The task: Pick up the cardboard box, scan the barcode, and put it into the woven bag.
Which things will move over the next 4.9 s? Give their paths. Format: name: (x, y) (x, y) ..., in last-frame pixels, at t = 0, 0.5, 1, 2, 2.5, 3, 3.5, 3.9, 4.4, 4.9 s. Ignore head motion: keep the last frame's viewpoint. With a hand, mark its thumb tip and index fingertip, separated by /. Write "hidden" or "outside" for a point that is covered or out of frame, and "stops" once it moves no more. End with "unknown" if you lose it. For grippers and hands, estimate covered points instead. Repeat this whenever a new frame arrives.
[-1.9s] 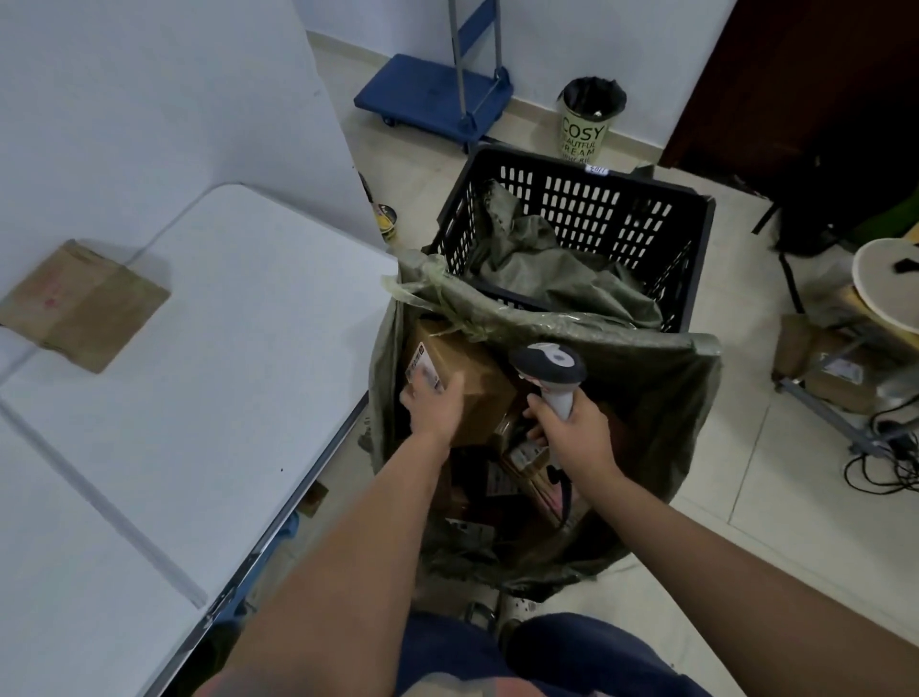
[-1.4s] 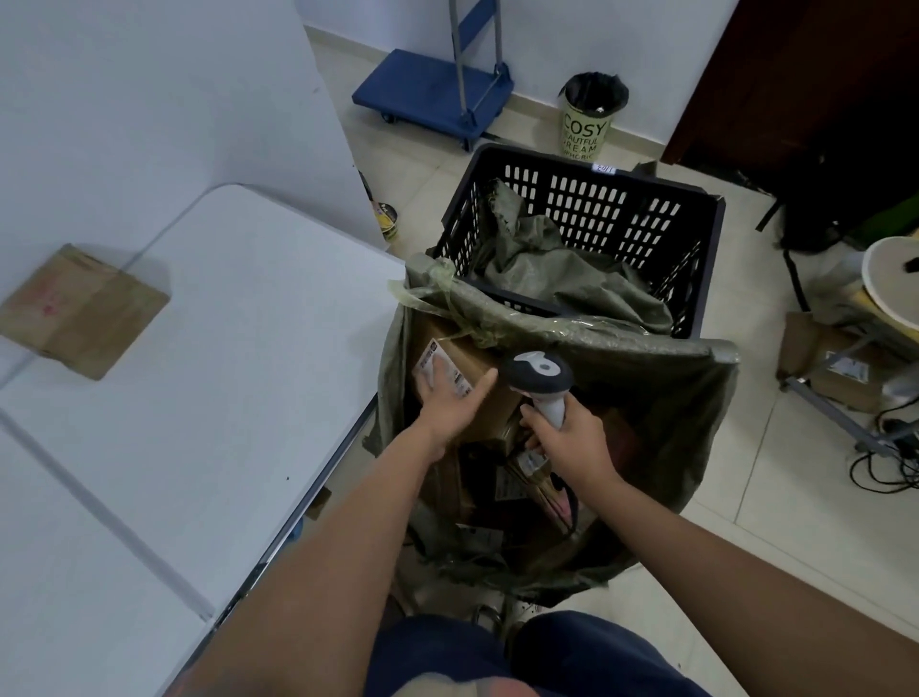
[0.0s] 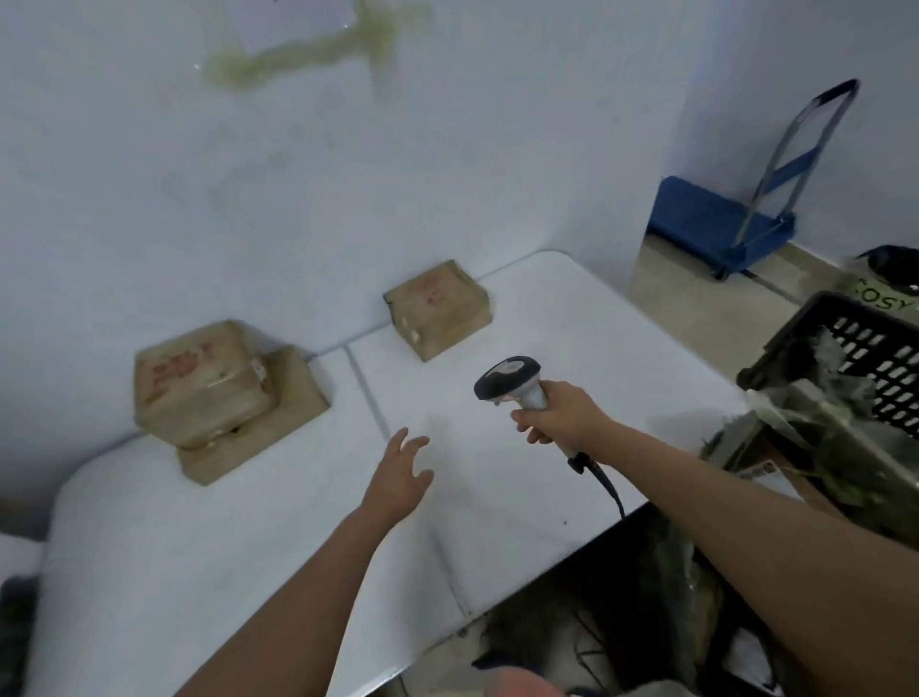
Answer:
handheld barcode scanner: (518, 387) (377, 349) (391, 360) (381, 331) (366, 340) (450, 363) (554, 391) (573, 385) (530, 366) (516, 360)
square cardboard box with bold red lettering: (201, 381) (176, 363) (184, 362) (229, 367) (275, 388) (361, 399) (461, 433) (492, 434) (502, 441) (500, 441)
left hand: (429, 474)/(426, 442) (256, 377)/(201, 356) (247, 355)/(180, 353) (227, 389)/(226, 389) (262, 461)/(260, 425) (321, 415)/(321, 408) (450, 453)/(408, 428) (489, 456)/(455, 472) (495, 458)/(476, 474) (495, 458)/(473, 472)
right hand: (517, 415)/(517, 409) (373, 372)/(378, 370) (388, 380)/(391, 385) (368, 346)/(371, 349) (345, 351)/(353, 359) (431, 375)/(443, 381) (533, 403)/(544, 412) (556, 404)/(561, 413) (516, 381)/(535, 401) (504, 375)/(524, 393)

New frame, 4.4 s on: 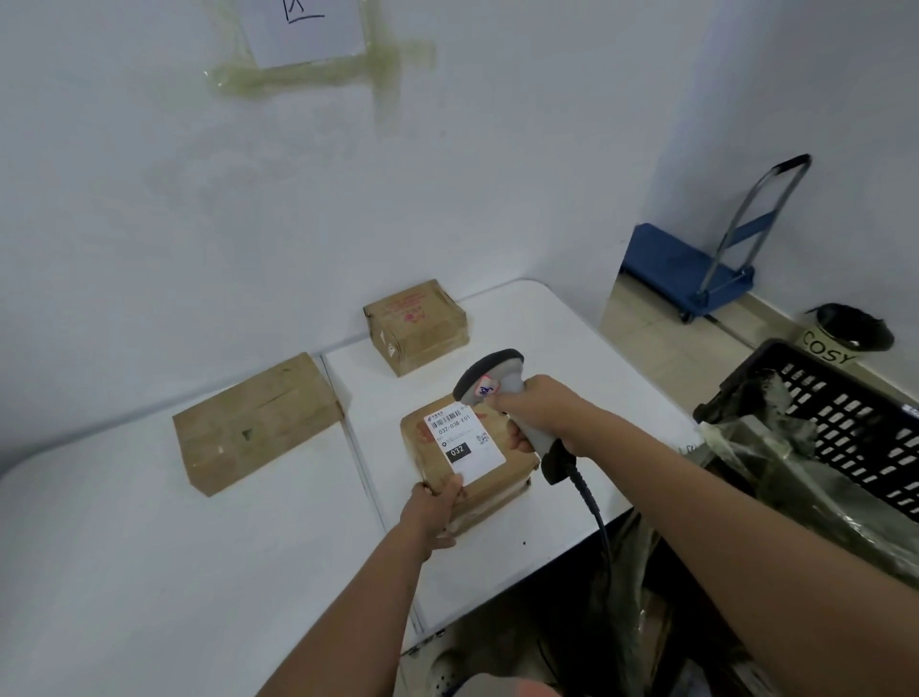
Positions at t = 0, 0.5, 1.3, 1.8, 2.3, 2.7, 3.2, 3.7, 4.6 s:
handheld barcode scanner: (500, 382) (487, 376) (489, 370) (523, 402) (552, 428) (680, 460) outside outside outside
square cardboard box with bold red lettering: (468, 456) (467, 456) (468, 454) (473, 458) (485, 444) (556, 441) (810, 607) outside outside
left hand: (460, 473)/(441, 489) (460, 474)/(438, 487) (459, 474)/(434, 487) (459, 475)/(425, 472) (459, 462)/(434, 440) (519, 460)/(494, 435) (723, 613)/(677, 557) outside/(774, 612) outside/(866, 670)
right hand: (485, 396)/(502, 417) (474, 390)/(492, 409) (479, 386)/(493, 403) (501, 405)/(515, 430) (534, 435)/(537, 451) (658, 469)/(655, 476) outside outside outside

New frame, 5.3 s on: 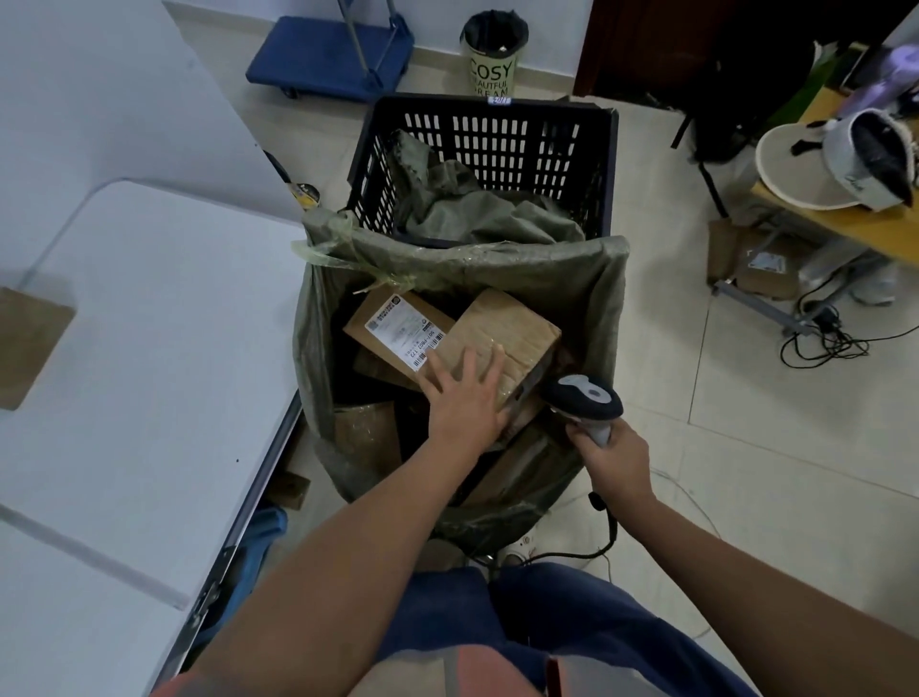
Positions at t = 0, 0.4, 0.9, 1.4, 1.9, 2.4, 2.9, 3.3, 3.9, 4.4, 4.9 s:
handheld barcode scanner: (586, 405) (585, 403) (560, 376) (491, 373) (464, 403) (431, 422) (409, 458) (412, 464) (376, 409) (70, 396) outside
square cardboard box with bold red lettering: (495, 354) (489, 362) (477, 375) (414, 501) stops
green woven bag: (459, 377) (459, 377) (459, 377) (477, 372) (488, 370) (489, 377) (497, 382) (505, 373) (509, 372) (464, 348) (464, 348)
left hand: (514, 405)/(495, 342) (509, 417)/(490, 341) (473, 440)/(458, 371) (363, 445)/(307, 435) (360, 459)/(356, 459) (353, 487)/(343, 502) (348, 498)/(336, 517) (346, 501)/(340, 510) (344, 506)/(342, 504) (151, 485)/(165, 477) outside
right hand: (572, 425)/(580, 419) (570, 419)/(580, 422) (540, 394)/(566, 369) (479, 397)/(494, 366) (458, 430)/(471, 415) (428, 449)/(439, 436) (401, 483)/(412, 471) (401, 488)/(414, 471) (366, 434)/(372, 444) (60, 423)/(81, 431) outside

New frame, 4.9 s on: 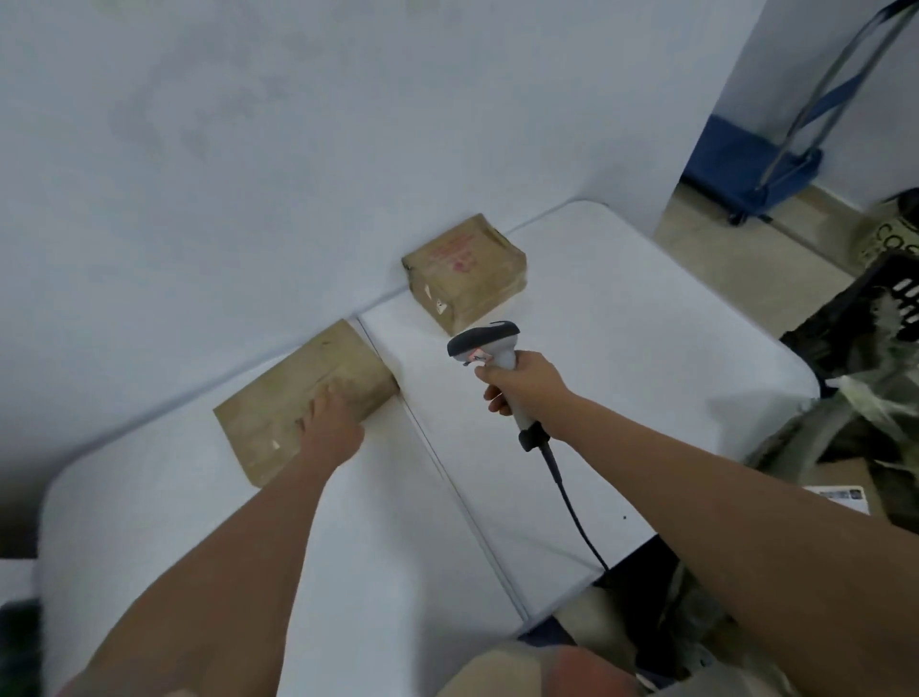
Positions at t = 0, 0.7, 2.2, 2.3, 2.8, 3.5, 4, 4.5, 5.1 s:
handheld barcode scanner: (491, 351) (515, 358) (601, 413) (605, 412) (597, 422) (586, 420) (588, 418) (708, 436) outside
long flat cardboard box: (304, 401) (373, 403) (452, 450) (470, 448) (499, 465) (493, 457) (491, 453) (569, 476) outside
left hand: (351, 423)/(335, 389) (417, 448)/(386, 377) (436, 446)/(410, 378) (442, 439)/(408, 388) (465, 459)/(444, 406) (454, 438)/(435, 392) (451, 437)/(433, 392) (504, 442)/(480, 408) outside/(903, 509)
right hand: (481, 371)/(487, 380) (503, 374)/(507, 385) (582, 432)/(584, 439) (589, 432)/(590, 440) (587, 448)/(610, 459) (588, 449)/(610, 451) (588, 448)/(612, 451) (685, 450)/(692, 469) outside

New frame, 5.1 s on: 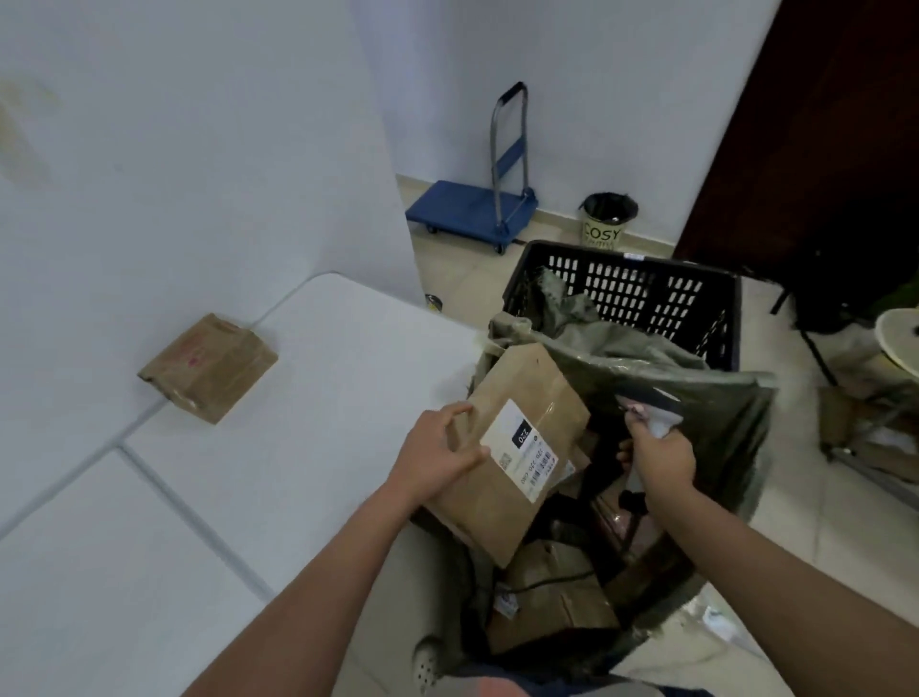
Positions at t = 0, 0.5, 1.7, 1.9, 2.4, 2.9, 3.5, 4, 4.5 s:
handheld barcode scanner: (650, 415) (695, 424) (677, 463) (649, 447) (472, 383) (328, 344) (310, 352) (333, 370) (368, 388)
long flat cardboard box: (505, 450) (622, 498) (647, 492) (642, 490) (608, 474) stops
small taped cardboard box with faint red print: (208, 366) (208, 366) (208, 366) (208, 366) (208, 366) (208, 366) (215, 369) (268, 397) (295, 442)
left hand: (489, 445)/(473, 403) (597, 476)/(571, 447) (589, 486)/(588, 445) (571, 478)/(568, 439) (408, 448)/(413, 420) (242, 415)/(238, 386) (206, 393)/(196, 358) (263, 427)/(241, 391) (281, 472)/(273, 439)
right hand: (629, 412)/(625, 437) (670, 425)/(670, 449) (658, 466)/(655, 483) (633, 453)/(630, 467) (456, 395)/(459, 414) (313, 354)/(323, 365) (297, 361)/(306, 372) (316, 380)/(325, 395) (353, 396)/(359, 413)

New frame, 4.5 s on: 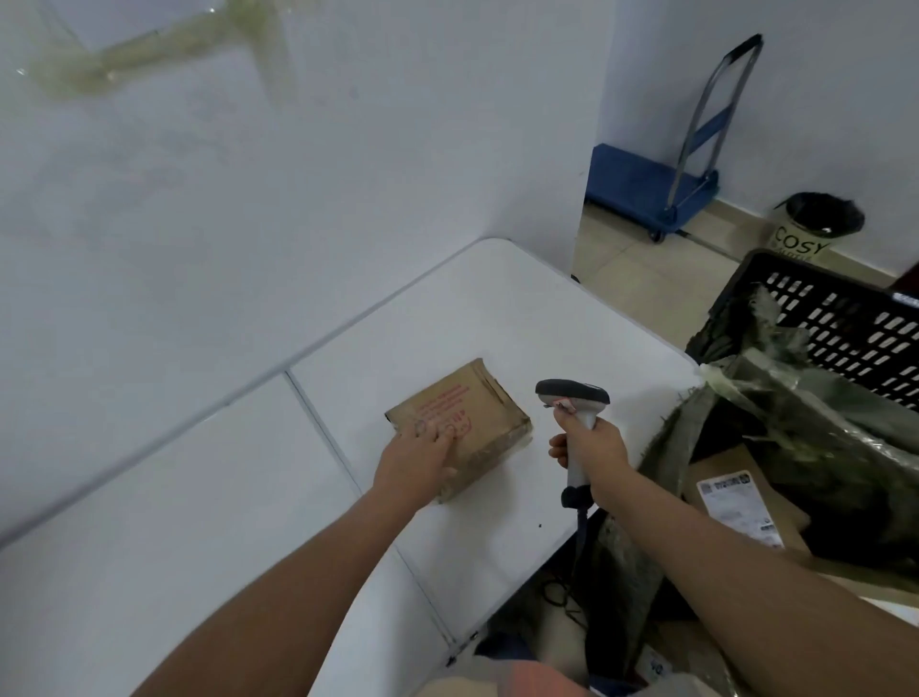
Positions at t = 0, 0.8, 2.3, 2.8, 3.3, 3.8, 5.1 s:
handheld barcode scanner: (577, 404) (578, 408) (567, 409) (567, 410) (567, 409) (568, 408) outside
small taped cardboard box with faint red print: (459, 425) (470, 422) (479, 429) (480, 429) (481, 427) (481, 424) (781, 525)
left hand: (455, 462)/(449, 423) (443, 444)/(436, 393) (458, 442)/(426, 429) (457, 437)/(434, 432) (459, 435)/(438, 430) (457, 431)/(438, 427) (791, 504)/(774, 527)
right hand: (558, 409)/(559, 429) (559, 412)/(560, 430) (550, 420)/(557, 438) (548, 420)/(560, 445) (548, 421)/(563, 447) (549, 417)/(561, 442) outside

